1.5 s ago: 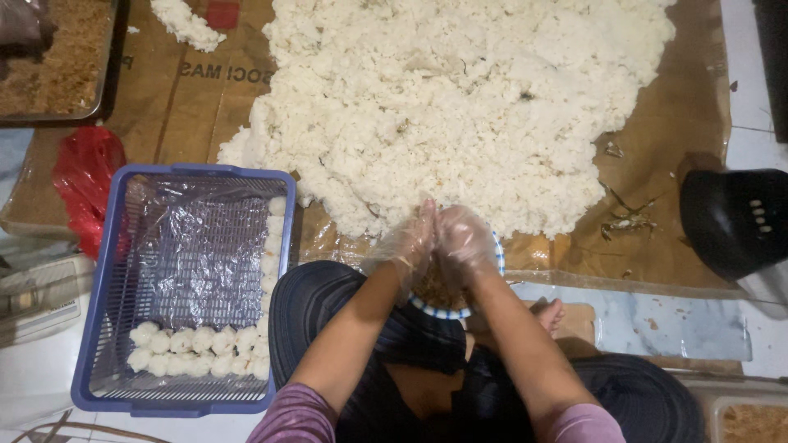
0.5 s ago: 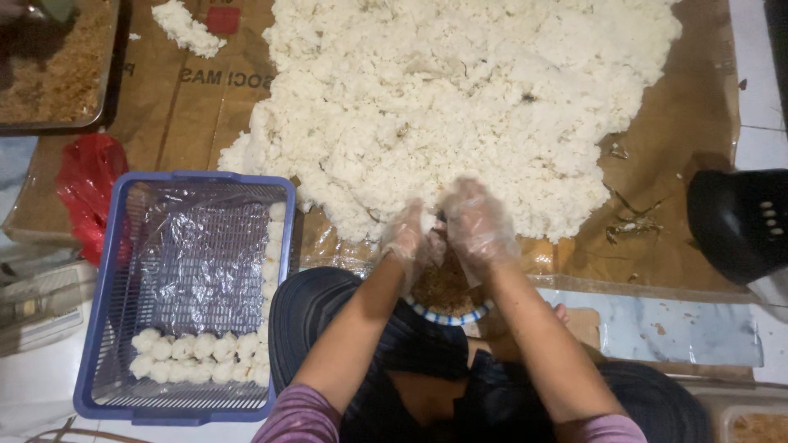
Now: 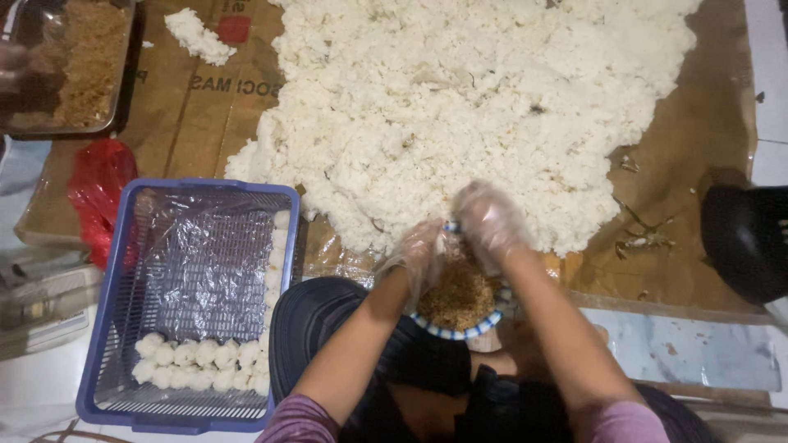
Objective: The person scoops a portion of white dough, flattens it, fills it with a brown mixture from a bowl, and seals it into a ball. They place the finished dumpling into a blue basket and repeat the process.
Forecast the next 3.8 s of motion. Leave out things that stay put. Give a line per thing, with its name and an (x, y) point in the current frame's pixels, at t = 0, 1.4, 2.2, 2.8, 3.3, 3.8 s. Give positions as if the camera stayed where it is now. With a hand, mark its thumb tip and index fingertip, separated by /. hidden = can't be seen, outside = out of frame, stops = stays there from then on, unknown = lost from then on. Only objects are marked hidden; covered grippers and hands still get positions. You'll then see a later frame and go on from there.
white filled rice ball: (433, 244) (252, 332) stops
white filled rice ball: hidden hidden (437, 239) (442, 249) (447, 244) (436, 256)
left hand: (436, 235)/(448, 217) (384, 224)/(381, 218) (442, 237)/(447, 220) (442, 242)/(453, 232) (443, 229)/(449, 222) (441, 246)/(434, 228)
right hand: (484, 216)/(486, 210) (494, 220)/(495, 213) (448, 234)/(456, 229) (465, 240)/(452, 236) (460, 252)/(471, 259) (435, 255)/(427, 249)

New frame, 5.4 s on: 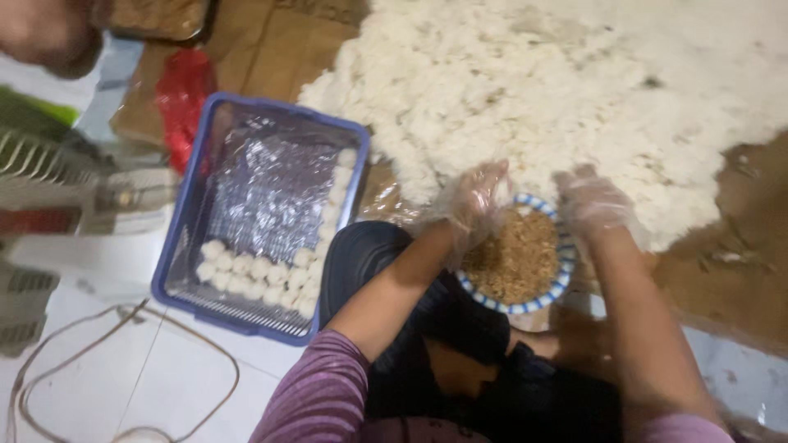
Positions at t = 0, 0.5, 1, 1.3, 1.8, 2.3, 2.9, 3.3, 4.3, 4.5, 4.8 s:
white filled rice ball: (497, 194) (382, 228) (286, 255) stops
left hand: (509, 185)/(500, 172) (302, 240)/(300, 240) (512, 174)/(514, 160) (518, 179)/(537, 187) (507, 185)/(512, 179) (516, 203)/(517, 189) (518, 208)/(522, 198) (513, 217)/(506, 194) (490, 168)/(500, 189) (507, 218)/(508, 191) (511, 223)/(517, 198)
right hand: (567, 189)/(558, 176) (588, 218)/(586, 208) (591, 231)/(589, 203) (523, 247)/(518, 209) (517, 214)/(525, 200) (526, 222)/(520, 230) (529, 218)/(533, 224) (520, 217)/(508, 213) (498, 212)/(493, 199) (486, 204)/(484, 199) (577, 160)/(591, 141)

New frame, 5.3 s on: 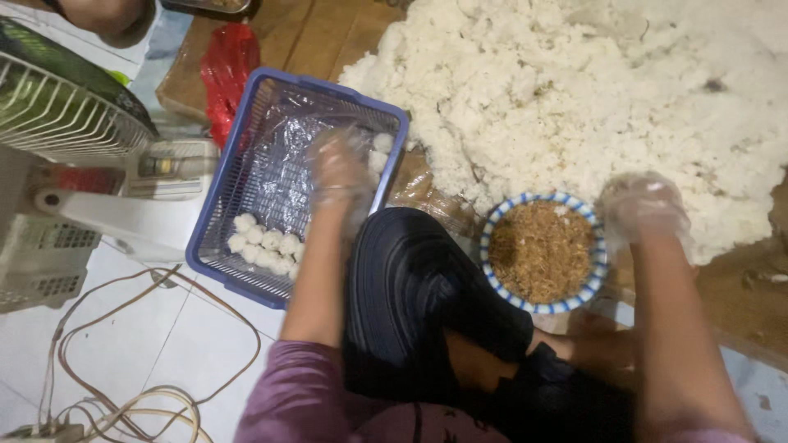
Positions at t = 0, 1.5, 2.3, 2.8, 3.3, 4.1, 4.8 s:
white filled rice ball: hidden (549, 205) (556, 215) (555, 224) (563, 222) (553, 226) (566, 224)
left hand: (361, 155)/(356, 152) (544, 208)/(551, 184) (544, 215)/(560, 195) (543, 223)/(564, 202) (524, 230)/(553, 212) (560, 224)/(554, 199) (547, 222)/(558, 208)
right hand: (614, 195)/(621, 193) (559, 231)/(567, 215) (564, 226)/(561, 216) (558, 210)/(559, 212) (557, 224)/(556, 213) (547, 222)/(541, 211) (577, 215)/(586, 199)

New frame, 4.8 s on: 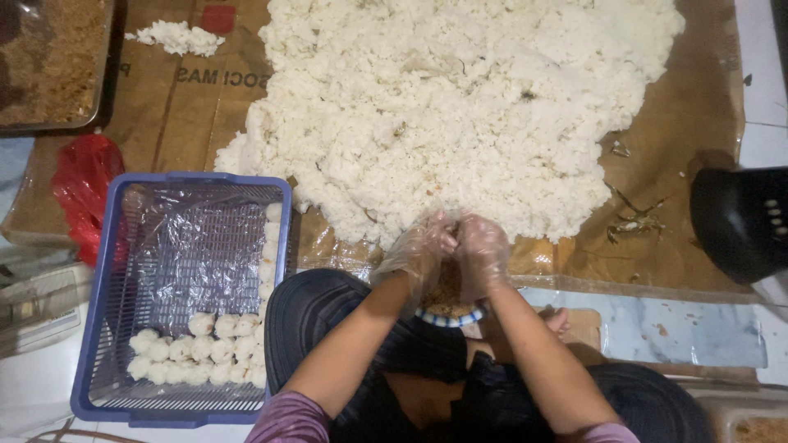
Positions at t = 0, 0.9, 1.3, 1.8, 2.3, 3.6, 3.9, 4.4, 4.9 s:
white filled rice ball: (449, 239) hidden hidden hidden (170, 327) stops
left hand: (443, 240)/(449, 224) (451, 238)/(454, 230) (233, 236)/(225, 228) (229, 256)/(198, 259) (441, 199)/(439, 192) (434, 234)/(436, 212) (439, 244)/(445, 220) (433, 229)/(444, 213) (430, 209)/(443, 225)
right hand: (466, 225)/(468, 210) (498, 201)/(499, 189) (515, 243)/(502, 241) (509, 205)/(522, 192) (505, 201)/(501, 194) (449, 237)/(449, 239) (445, 226)/(445, 225) (457, 227)/(464, 232) (440, 230)/(435, 214)

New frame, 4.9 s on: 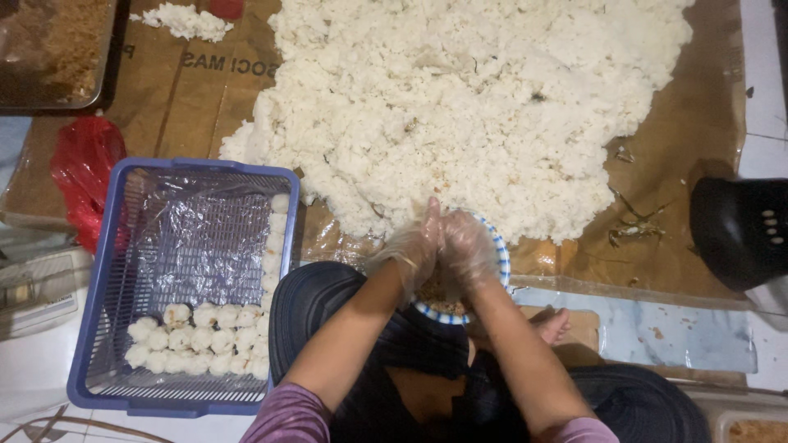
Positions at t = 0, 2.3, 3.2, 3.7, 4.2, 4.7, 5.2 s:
white filled rice ball: (440, 240) hidden hidden (164, 311) stops
left hand: (437, 206)/(448, 223) (218, 244)/(210, 236) (284, 186)/(263, 179) (435, 205)/(437, 205) (431, 197)/(455, 205) (432, 205)/(437, 198) (443, 217)/(453, 202)
right hand: (446, 228)/(441, 212) (520, 260)/(519, 248) (511, 215)/(521, 208) (491, 196)/(495, 190) (440, 235)/(436, 227) (437, 245)/(445, 250) (452, 228)/(451, 223)

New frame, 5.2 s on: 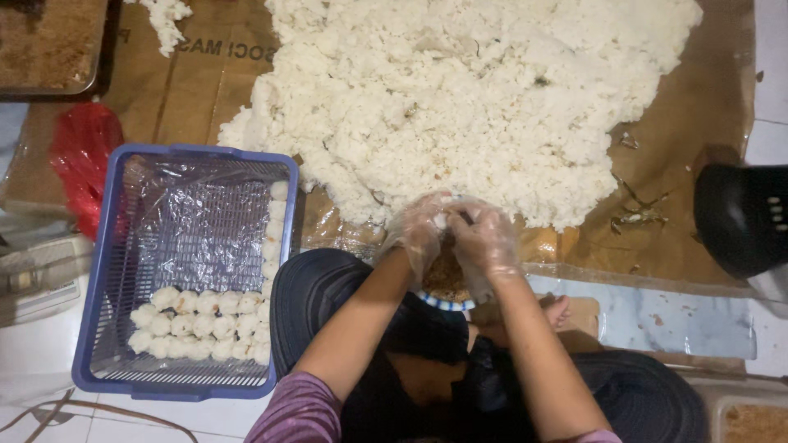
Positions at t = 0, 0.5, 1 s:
left hand: (443, 204)/(454, 189) (451, 210)/(451, 191) (433, 190)/(448, 209)
right hand: (452, 214)/(451, 210) (456, 212)/(451, 200) (436, 218)/(426, 184)

